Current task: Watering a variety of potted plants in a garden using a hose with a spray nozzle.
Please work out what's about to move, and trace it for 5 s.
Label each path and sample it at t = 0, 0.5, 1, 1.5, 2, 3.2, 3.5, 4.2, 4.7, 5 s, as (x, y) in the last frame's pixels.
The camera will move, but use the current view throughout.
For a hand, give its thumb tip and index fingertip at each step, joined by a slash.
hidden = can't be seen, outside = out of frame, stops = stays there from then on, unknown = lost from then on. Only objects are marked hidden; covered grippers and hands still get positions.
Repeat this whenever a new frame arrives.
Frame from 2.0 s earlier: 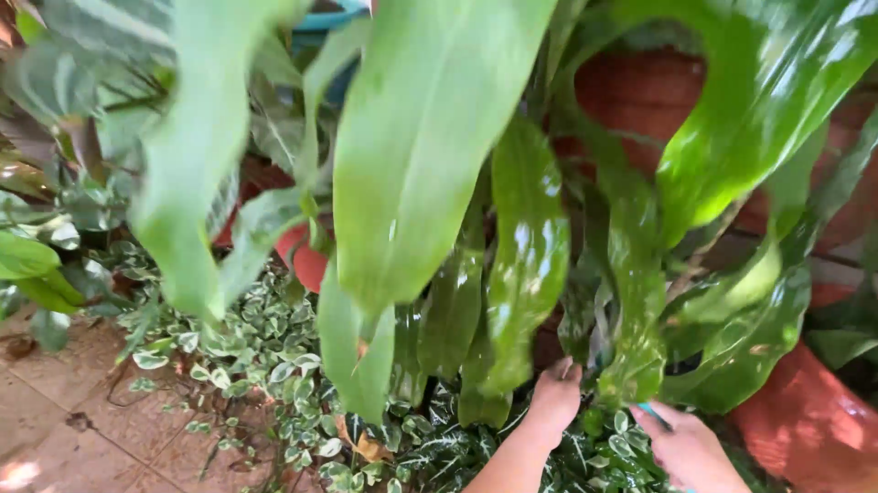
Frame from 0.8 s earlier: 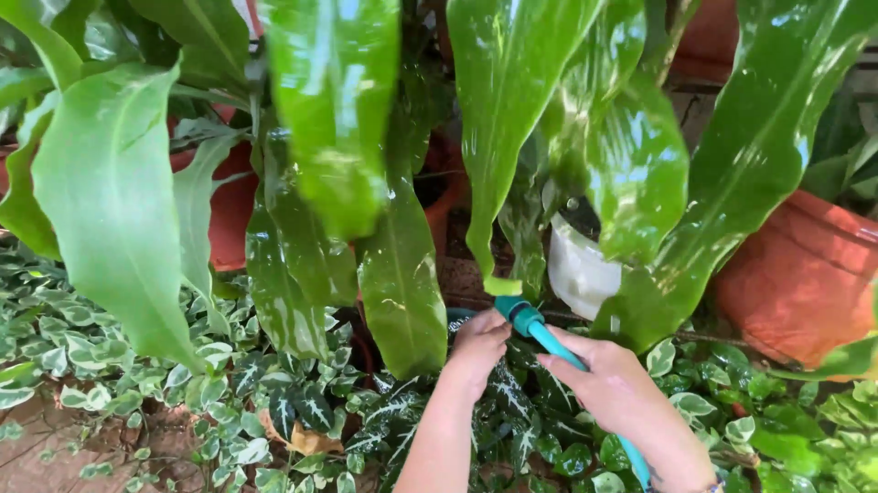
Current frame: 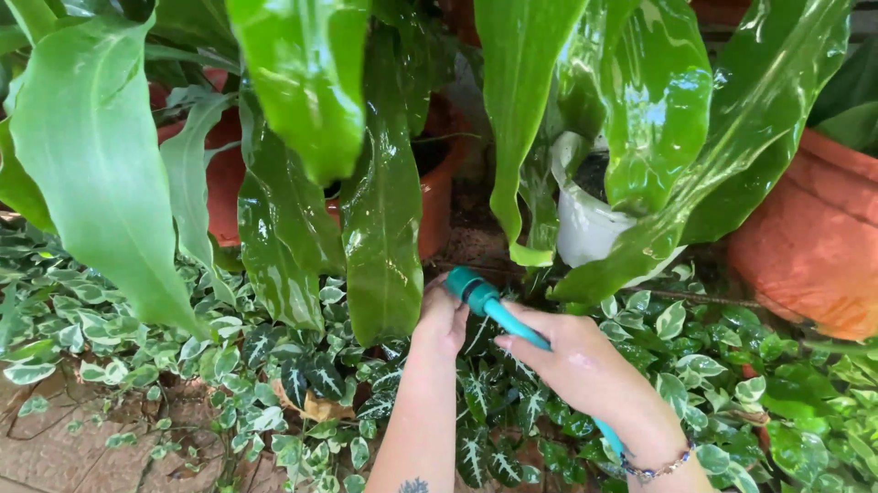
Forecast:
teal garden hose with nozzle: (486, 300) (527, 288) (512, 302) (605, 282) (650, 275) (627, 284) (626, 284) (589, 294) (579, 295) (556, 304)
left hand: (449, 291)/(451, 272) (455, 289)/(454, 283) (480, 278)/(482, 264) (545, 295)/(546, 285) (539, 296)/(540, 289) (553, 296)/(555, 289) (564, 295)/(564, 292) (558, 293)/(555, 286) (537, 288)/(540, 283) (536, 295)/(535, 290)
right hand: (508, 340)/(499, 303) (539, 331)/(527, 298) (536, 340)/(514, 306) (632, 324)/(608, 290) (670, 318)/(653, 291) (648, 320)/(630, 298) (651, 319)/(639, 298) (624, 331)/(602, 304) (608, 334)/(585, 302) (590, 340)/(571, 305)

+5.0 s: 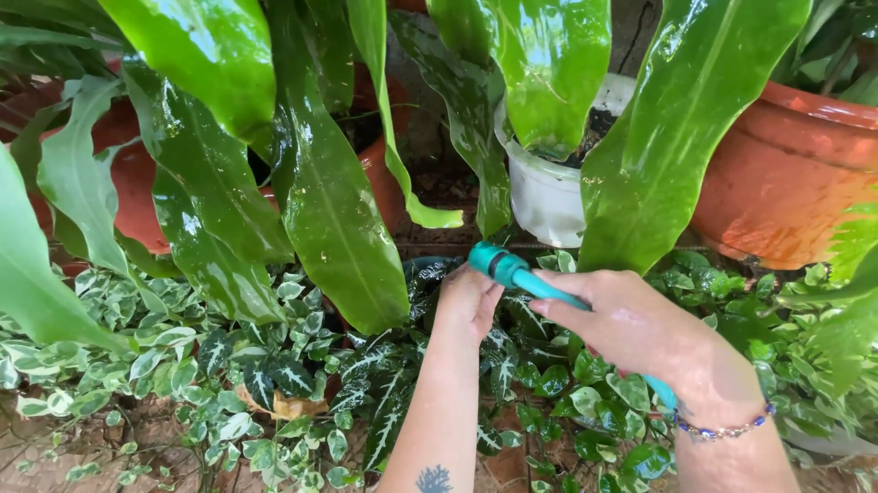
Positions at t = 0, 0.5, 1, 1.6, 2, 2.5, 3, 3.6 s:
teal garden hose with nozzle: (510, 270) (516, 267) (485, 279) (486, 273) (471, 280) (461, 286) (472, 286) (460, 285)
left hand: (496, 265)/(494, 260) (485, 271)/(485, 265) (464, 268)/(468, 249) (455, 265)/(457, 258) (434, 253)/(441, 247) (442, 263)/(445, 250) (447, 266)/(454, 250) (426, 255)/(437, 253)
right hand: (546, 302)/(526, 270) (542, 301)/(520, 268) (516, 311)/(491, 278) (513, 308)/(491, 273) (500, 314)/(478, 283) (490, 315)/(463, 288) (501, 315)/(477, 289) (490, 317)/(466, 289)

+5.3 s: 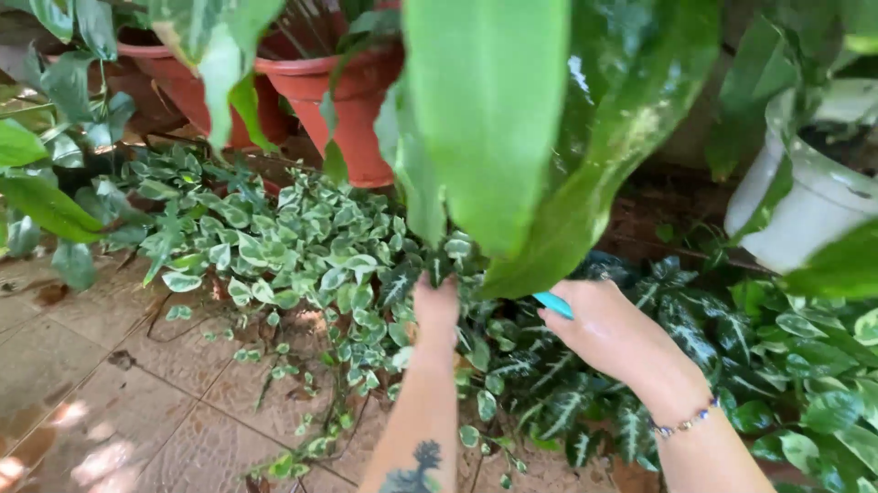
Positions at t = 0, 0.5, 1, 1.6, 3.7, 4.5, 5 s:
teal garden hose with nozzle: (551, 303) (480, 252) (453, 265) (460, 259) (460, 261) (457, 259) (467, 264)
left hand: (460, 278)/(429, 274) (448, 282)/(428, 276) (418, 274)/(405, 268) (447, 262)/(455, 258) (435, 271)/(446, 250) (440, 262)/(441, 247) (444, 257)/(444, 244)
right hand: (550, 316)/(558, 330) (526, 257)/(520, 264) (535, 241)/(501, 244) (577, 261)/(520, 245) (478, 284)/(514, 282) (503, 262)/(522, 264) (562, 275)/(514, 287)

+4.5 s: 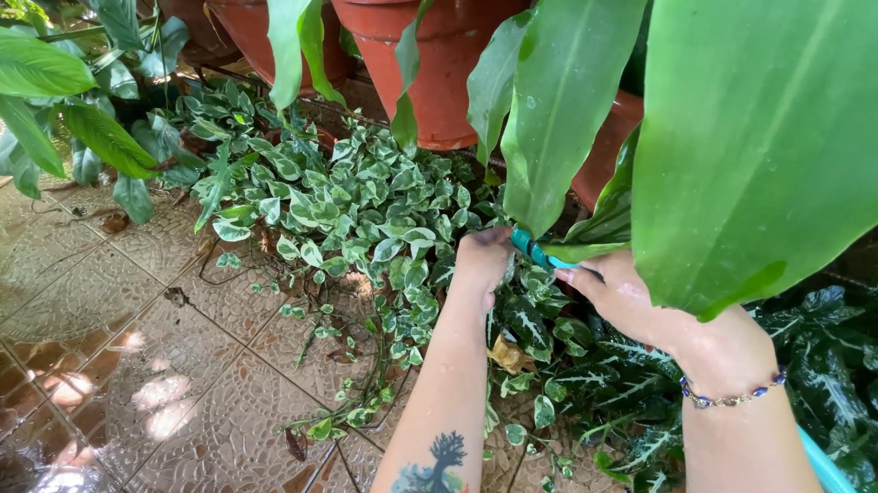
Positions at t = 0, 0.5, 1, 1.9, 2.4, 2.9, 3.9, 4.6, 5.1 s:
teal garden hose with nozzle: (540, 255) (543, 255) (560, 253) (550, 251) (549, 250) (544, 251) stops
left hand: (511, 248)/(513, 230) (518, 245)/(517, 227) (524, 241)/(535, 235) (522, 247)/(527, 226) (516, 246)/(527, 226) (509, 247)/(517, 221) (514, 240)/(507, 208) (513, 241)/(507, 217) (504, 245)/(503, 221)
right hand: (596, 265)/(626, 274) (663, 285)/(596, 289) (709, 258)/(654, 218) (703, 268)/(608, 283) (712, 264)/(610, 285) (687, 268)/(598, 278) (691, 265)/(607, 264) (687, 261)/(611, 218) (690, 261)/(612, 218)

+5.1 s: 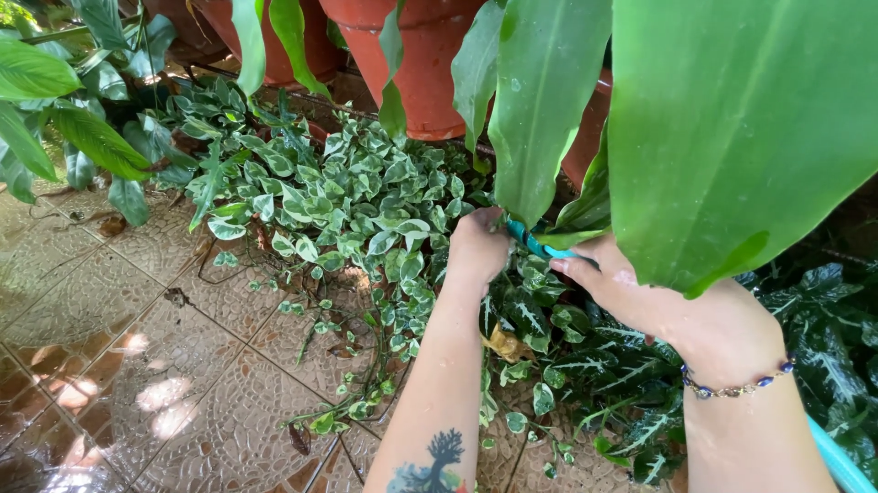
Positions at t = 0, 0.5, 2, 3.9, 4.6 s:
teal garden hose with nozzle: (535, 244) (536, 244) (533, 245) (548, 250) (509, 236)
left hand: (500, 235)/(499, 211) (509, 239)/(497, 207) (497, 241)/(502, 212) (453, 218)/(448, 206) (389, 223)/(393, 216)
right hand: (687, 245)/(607, 204) (687, 246)/(617, 199) (676, 244)/(610, 191) (514, 259)/(571, 278) (483, 233)/(489, 209)

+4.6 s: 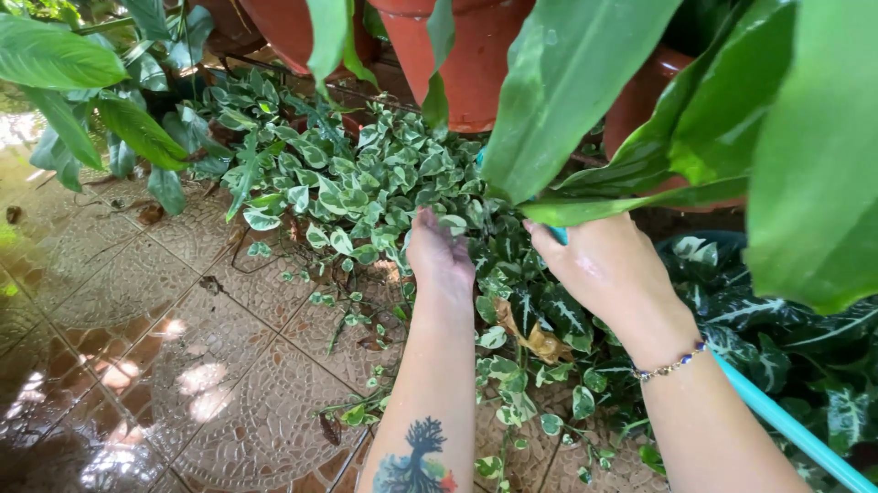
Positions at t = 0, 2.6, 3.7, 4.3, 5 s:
teal garden hose with nozzle: (557, 233) (610, 240) stops
left hand: (425, 217)/(428, 209) (569, 221)/(585, 202) (586, 202)/(568, 209) (576, 209)/(563, 213) (569, 210)/(557, 213)
right hand: (530, 229)/(535, 204) (641, 271)/(786, 324) (664, 298)/(663, 208) (771, 302)/(649, 282) (642, 284)/(741, 303)

